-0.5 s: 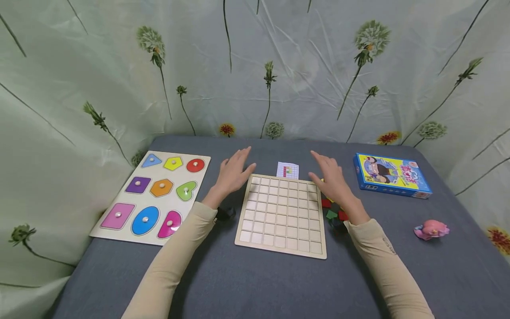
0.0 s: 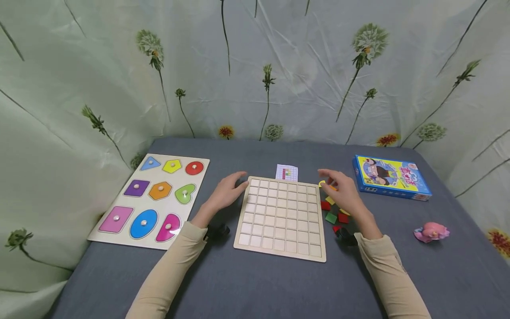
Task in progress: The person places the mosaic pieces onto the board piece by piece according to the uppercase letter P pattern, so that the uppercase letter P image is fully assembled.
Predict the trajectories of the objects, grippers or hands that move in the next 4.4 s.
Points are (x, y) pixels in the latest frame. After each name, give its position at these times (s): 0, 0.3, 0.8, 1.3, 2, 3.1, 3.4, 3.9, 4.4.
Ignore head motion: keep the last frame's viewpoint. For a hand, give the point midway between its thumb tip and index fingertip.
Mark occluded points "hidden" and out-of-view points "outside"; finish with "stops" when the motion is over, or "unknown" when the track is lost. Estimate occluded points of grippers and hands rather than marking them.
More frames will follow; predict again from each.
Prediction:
red square mosaic tile: (325, 206) (325, 206) (325, 206) (325, 206) (325, 205) (322, 202) (317, 201) (311, 202) (302, 198)
left hand: (245, 178) (242, 186) (240, 199) (241, 209) (239, 217) (240, 220) stops
right hand: (319, 179) (321, 188) (323, 200) (324, 206) (323, 208) (321, 205) (314, 205) (308, 205) (299, 202)

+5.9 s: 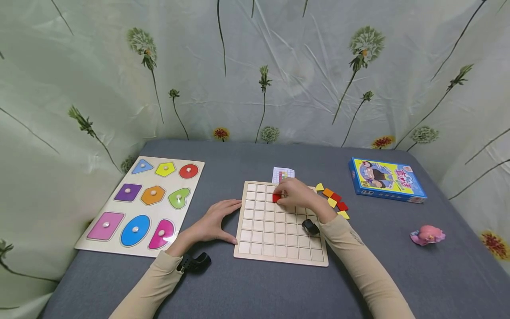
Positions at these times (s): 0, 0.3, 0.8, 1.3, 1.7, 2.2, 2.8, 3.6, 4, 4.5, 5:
right hand: (274, 200) (270, 199) (268, 198) (267, 198) (271, 197) (286, 195) (307, 196) (331, 199) (337, 200) (342, 206) (338, 209)

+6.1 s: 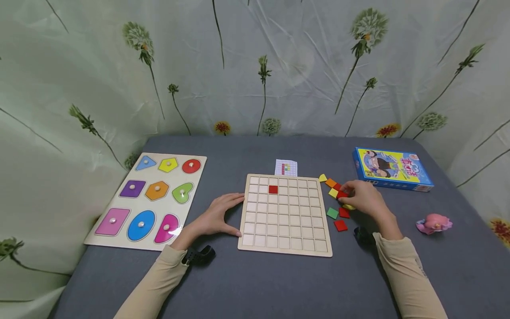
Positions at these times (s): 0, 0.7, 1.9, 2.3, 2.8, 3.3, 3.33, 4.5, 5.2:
red square mosaic tile: (341, 195) (335, 196) (314, 196) (307, 196) (300, 197) (292, 197) (292, 197) (276, 198) (273, 198)
right hand: (339, 197) (332, 198) (310, 200) (304, 199) (296, 200) (289, 200) (288, 200) (273, 200) (269, 201)

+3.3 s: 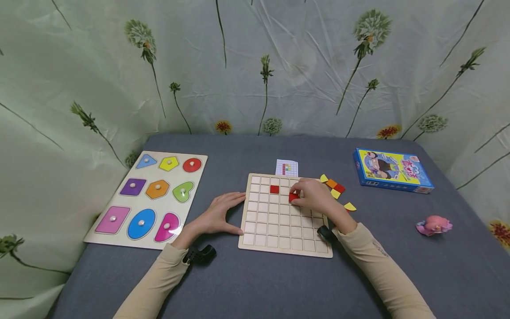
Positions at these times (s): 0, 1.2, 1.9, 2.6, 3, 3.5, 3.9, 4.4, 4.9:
red square mosaic tile: (293, 198) (277, 198) stops
right hand: (289, 200) (274, 200) (270, 201) (276, 197) (289, 193) (306, 190) (319, 189) (334, 188) (339, 188)

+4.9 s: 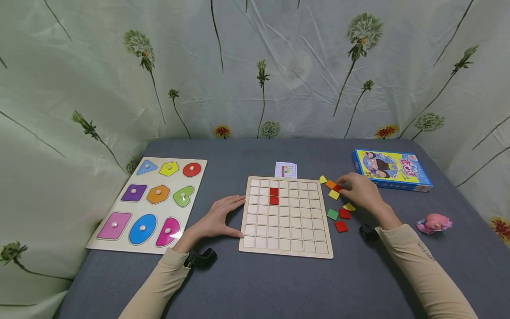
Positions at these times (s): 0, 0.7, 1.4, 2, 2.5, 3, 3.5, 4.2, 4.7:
red square mosaic tile: (338, 188) (339, 187) (343, 190) (344, 192) (341, 192) (336, 192) (325, 195) (308, 200) (299, 202)
right hand: (338, 189) (339, 189) (344, 192) (343, 193) (341, 194) (336, 194) (326, 197) (309, 202) (299, 204)

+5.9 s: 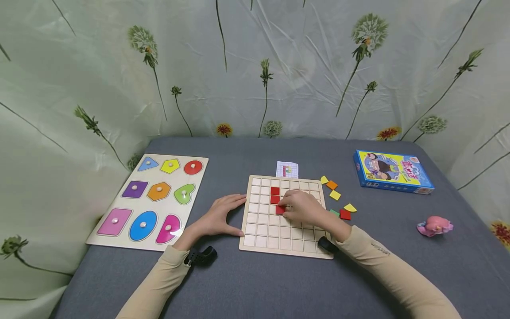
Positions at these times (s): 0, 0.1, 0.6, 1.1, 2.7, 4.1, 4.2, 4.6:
right hand: (280, 211) (279, 211) (274, 212) (273, 211) (310, 208) (343, 213) (343, 214) (344, 217)

